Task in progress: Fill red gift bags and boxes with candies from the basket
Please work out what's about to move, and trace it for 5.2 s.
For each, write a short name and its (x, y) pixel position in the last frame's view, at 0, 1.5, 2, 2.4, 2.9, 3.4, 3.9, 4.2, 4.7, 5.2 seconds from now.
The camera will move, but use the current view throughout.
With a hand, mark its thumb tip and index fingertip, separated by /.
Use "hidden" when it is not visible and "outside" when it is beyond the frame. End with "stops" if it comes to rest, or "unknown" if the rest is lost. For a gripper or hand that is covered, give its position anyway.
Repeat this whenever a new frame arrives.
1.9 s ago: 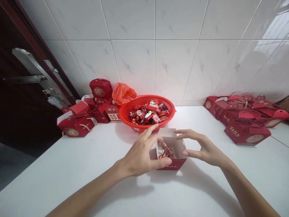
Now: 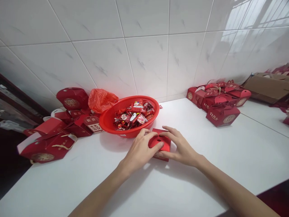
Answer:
small red gift box: (160, 145) (222, 135) hidden hidden hidden hidden (230, 133) (230, 133) hidden hidden
red gift box with rope handle: (47, 146) (47, 146) (47, 146) (47, 146) (51, 147) (70, 151) (141, 155) (144, 151) (140, 152) (142, 159)
left hand: (161, 141)/(160, 136) (142, 132)/(144, 126) (115, 122)/(117, 115) (48, 120)/(50, 115) (30, 144)/(31, 143) (66, 135)/(66, 128) (125, 152)/(147, 133) (127, 147)/(143, 133) (126, 148)/(137, 131) (128, 164)/(134, 143)
right hand: (160, 153)/(159, 134) (221, 128)/(223, 121) unknown

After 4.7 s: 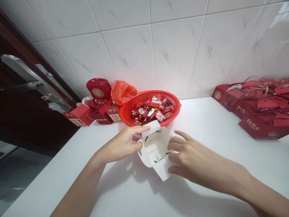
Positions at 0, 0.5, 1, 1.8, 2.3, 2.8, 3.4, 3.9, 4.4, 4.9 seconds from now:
red gift box with rope handle: (156, 149) (158, 157) (158, 154) (154, 150) stops
red and white wrapped candies: hidden hidden hidden hidden hidden (141, 104) (143, 103) (148, 102) (153, 99) (153, 99)
left hand: (144, 144)/(156, 128) (146, 162)/(152, 140) (146, 157)/(149, 139) (142, 108)/(148, 109) (145, 112)/(149, 109) (144, 106)/(144, 103) (143, 105)/(144, 98) (143, 105)/(146, 102) (138, 118)/(141, 112) (143, 111)/(145, 104)
right hand: (168, 168)/(174, 171) (170, 167)/(173, 154) (168, 167)/(164, 148) (164, 131)/(170, 141) (161, 131)/(170, 139) (162, 131)/(171, 139) (150, 98)/(150, 96) (146, 103)/(149, 105) (152, 101)/(152, 101) (152, 100)/(156, 101)

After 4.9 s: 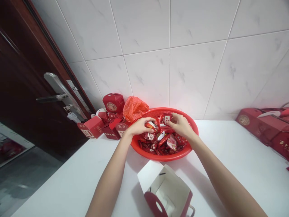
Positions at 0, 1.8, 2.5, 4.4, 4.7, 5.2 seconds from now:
red and white wrapped candies: (167, 119) (166, 118) (171, 114) (176, 111) (175, 111) (174, 112)
left hand: (154, 132)/(157, 122) (154, 131)/(153, 128) (158, 124)/(159, 119) (149, 118)/(149, 124) (155, 127)/(158, 129) unknown
right hand: (165, 120)/(170, 122) (166, 121)/(166, 121) (170, 116)/(171, 118) (174, 112)/(172, 110) (174, 112)/(172, 112) (173, 113)/(171, 113)

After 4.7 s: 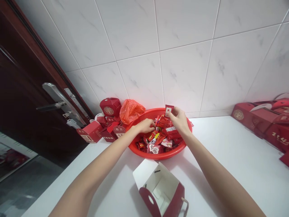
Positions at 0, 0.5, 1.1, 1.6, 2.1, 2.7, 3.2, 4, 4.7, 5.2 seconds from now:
red and white wrapped candies: (169, 111) (167, 112) (166, 112) (167, 112) (165, 115) (168, 116) (170, 116) (171, 116) (171, 117) (169, 118)
right hand: (167, 112)/(166, 111) (166, 113)/(166, 113) (165, 114)/(165, 114) (165, 113)/(165, 113) (164, 115)/(165, 116) (167, 115)/(169, 115) (170, 115)/(171, 114) (169, 114)/(171, 114) (168, 112)/(169, 113) (165, 114)/(164, 113)

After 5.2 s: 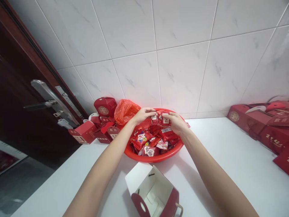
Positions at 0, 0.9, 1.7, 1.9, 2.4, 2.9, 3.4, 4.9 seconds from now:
left hand: (159, 114)/(156, 114) (162, 117)/(162, 116) (163, 122)/(162, 118) (161, 120)/(160, 112) (141, 139)/(145, 122) (141, 140)/(147, 135) (144, 122)/(140, 124) (143, 141)/(148, 136)

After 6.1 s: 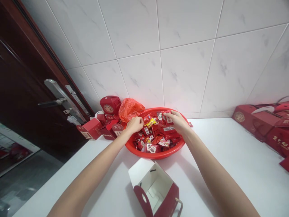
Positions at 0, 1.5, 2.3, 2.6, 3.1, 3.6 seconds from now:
left hand: (141, 124)/(142, 125) (145, 135)/(148, 132) (145, 133)/(148, 135) (145, 141)/(147, 140) (142, 147)/(149, 134) (147, 123)/(149, 116)

